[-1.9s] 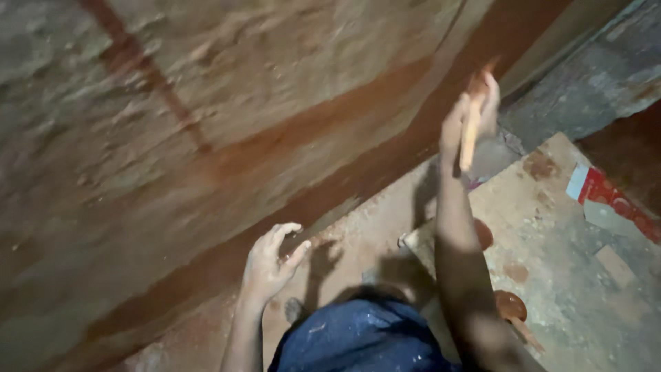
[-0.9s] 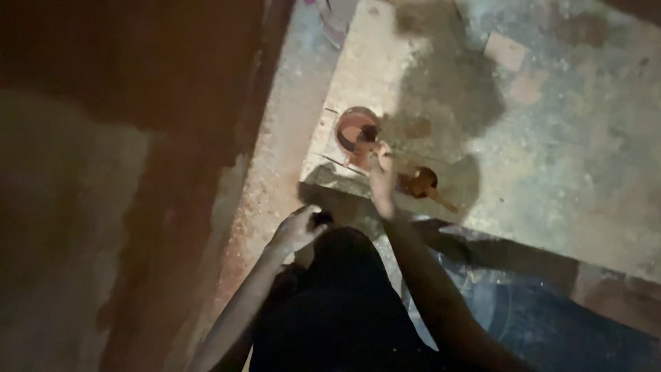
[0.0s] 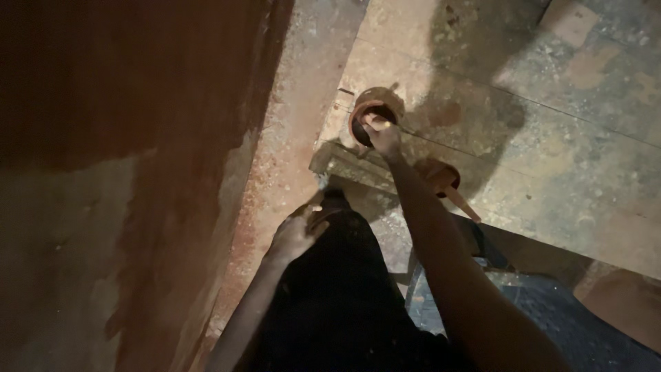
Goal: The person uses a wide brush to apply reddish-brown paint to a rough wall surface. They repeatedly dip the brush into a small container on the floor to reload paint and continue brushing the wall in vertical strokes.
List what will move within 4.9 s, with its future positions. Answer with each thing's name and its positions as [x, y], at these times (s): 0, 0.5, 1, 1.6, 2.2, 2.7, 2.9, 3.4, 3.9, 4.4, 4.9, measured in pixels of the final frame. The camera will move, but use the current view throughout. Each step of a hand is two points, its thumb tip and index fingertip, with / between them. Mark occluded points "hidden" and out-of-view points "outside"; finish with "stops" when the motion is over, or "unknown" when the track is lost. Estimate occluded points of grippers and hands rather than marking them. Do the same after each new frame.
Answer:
wide wooden-handled paintbrush: [376, 123] [366, 156] [291, 157] [136, 320] outside outside outside outside outside outside outside
left hand: [327, 224]/[317, 208] [313, 214]/[302, 196] [211, 261]/[189, 240] outside outside outside outside outside outside outside outside
right hand: [364, 124]/[364, 116] [389, 146]/[380, 139] [294, 148]/[274, 153] [137, 331]/[115, 314] outside outside outside outside outside outside outside

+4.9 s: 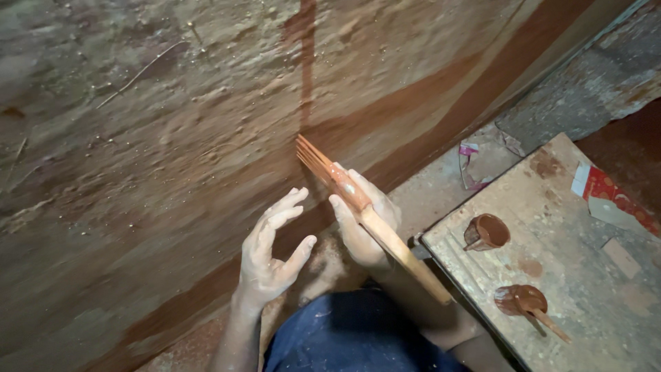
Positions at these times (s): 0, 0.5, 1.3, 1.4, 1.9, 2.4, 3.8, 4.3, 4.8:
wide wooden-handled paintbrush: [364, 210] [399, 188] [398, 189] [407, 188] [378, 202] [406, 181] [396, 189] [420, 169] [433, 162]
left hand: [313, 240]/[301, 211] [318, 236]/[306, 209] [322, 230]/[312, 204] [322, 231]/[312, 205] [325, 230]/[317, 204] [326, 232]/[319, 205] [330, 235]/[325, 209] [342, 235]/[336, 208] [373, 223]/[365, 196]
right hand: [335, 197]/[353, 171] [374, 170]/[397, 149] [370, 169]/[393, 148] [379, 165]/[404, 145] [351, 186]/[367, 162] [381, 161]/[406, 143] [368, 172]/[389, 150] [394, 149]/[419, 128] [406, 145]/[430, 123]

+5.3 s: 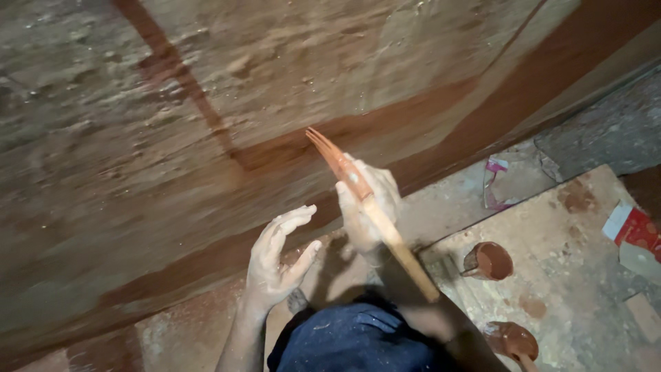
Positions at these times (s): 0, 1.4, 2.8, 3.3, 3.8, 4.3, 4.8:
wide wooden-handled paintbrush: [368, 205] [388, 199] [428, 183] [405, 192] [415, 185] [436, 178] [421, 182]
left hand: [317, 244]/[308, 217] [325, 240]/[317, 217] [338, 240]/[332, 218] [342, 239]/[334, 218] [347, 238]/[341, 217] [349, 237]/[344, 218] [352, 237]/[347, 218]
right hand: [341, 184]/[361, 163] [359, 176]/[380, 155] [406, 158]/[431, 141] [379, 169]/[402, 151] [390, 163]/[415, 143] [413, 154]/[441, 135] [398, 158]/[423, 142]

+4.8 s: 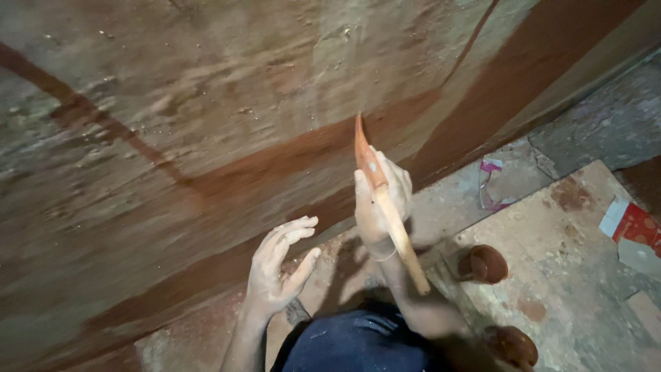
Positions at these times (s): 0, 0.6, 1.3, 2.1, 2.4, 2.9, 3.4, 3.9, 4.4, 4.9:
wide wooden-handled paintbrush: [381, 194] [390, 192] [375, 200] [417, 179] [396, 192] [442, 172] [440, 165] [458, 163] [451, 176] [409, 204]
left hand: [317, 252]/[310, 233] [319, 252]/[312, 233] [323, 249]/[316, 231] [333, 247]/[327, 228] [341, 244]/[337, 225] [366, 237]/[361, 217] [389, 224]/[384, 204] [406, 220]/[402, 201] [373, 241]/[370, 222] [351, 252]/[348, 235]
right hand: [358, 171]/[379, 155] [364, 168]/[387, 150] [349, 180]/[368, 161] [396, 157]/[421, 142] [372, 171]/[391, 152] [420, 150]/[445, 135] [416, 146]/[438, 127] [428, 146]/[453, 124] [428, 154]/[456, 138] [381, 185]/[403, 168]

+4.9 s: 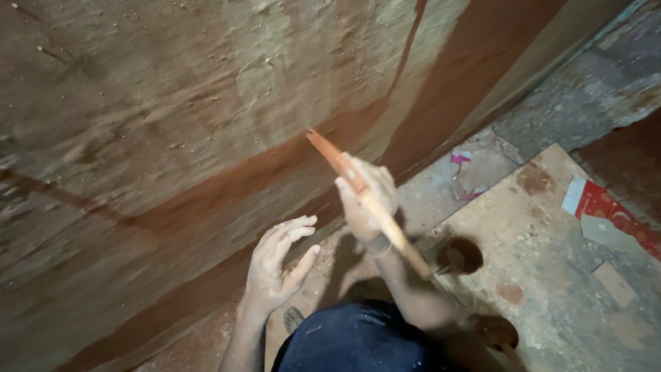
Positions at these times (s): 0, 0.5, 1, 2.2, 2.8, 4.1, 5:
wide wooden-handled paintbrush: [366, 196] [386, 174] [396, 165] [389, 179] [393, 170] [360, 178] [166, 291]
left hand: [315, 250]/[310, 233] [321, 252]/[314, 234] [325, 252]/[319, 234] [331, 249]/[326, 231] [333, 249]/[328, 231] [290, 266]/[283, 248] [193, 311]/[183, 292]
right hand: [339, 181]/[356, 162] [364, 156]/[383, 138] [372, 147]/[394, 128] [362, 161]/[384, 143] [366, 152]/[388, 133] [334, 160]/[352, 141] [140, 273]/[134, 256]

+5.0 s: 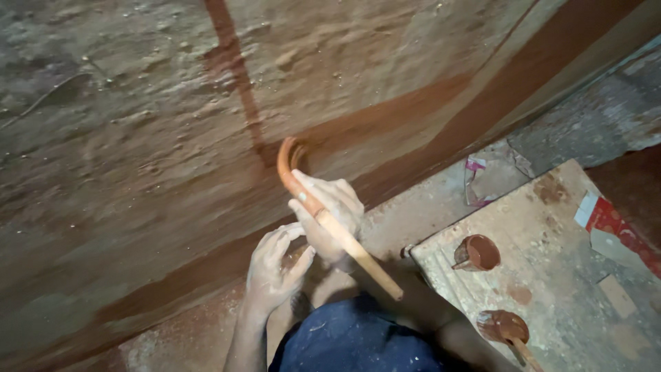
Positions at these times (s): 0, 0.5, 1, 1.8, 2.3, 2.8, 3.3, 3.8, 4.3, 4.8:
wide wooden-handled paintbrush: [322, 217] [408, 179] [489, 140] [408, 171] [315, 216] [364, 198] [489, 217] [497, 250] [500, 251] [492, 254]
left hand: [311, 251]/[306, 231] [365, 233]/[362, 214] [410, 219]/[407, 201] [362, 229]/[356, 209] [299, 252]/[293, 231] [316, 255]/[311, 233] [384, 234]/[379, 217] [449, 239]/[447, 232] [454, 259]/[452, 251] [449, 262]/[447, 255]
right hand: [293, 200]/[302, 180] [379, 165]/[397, 146] [466, 121]/[492, 107] [384, 154]/[408, 133] [286, 200]/[301, 177] [347, 176]/[349, 157] [474, 208]/[490, 199] [496, 246]/[499, 248] [496, 250]/[498, 248] [490, 253]/[490, 257]

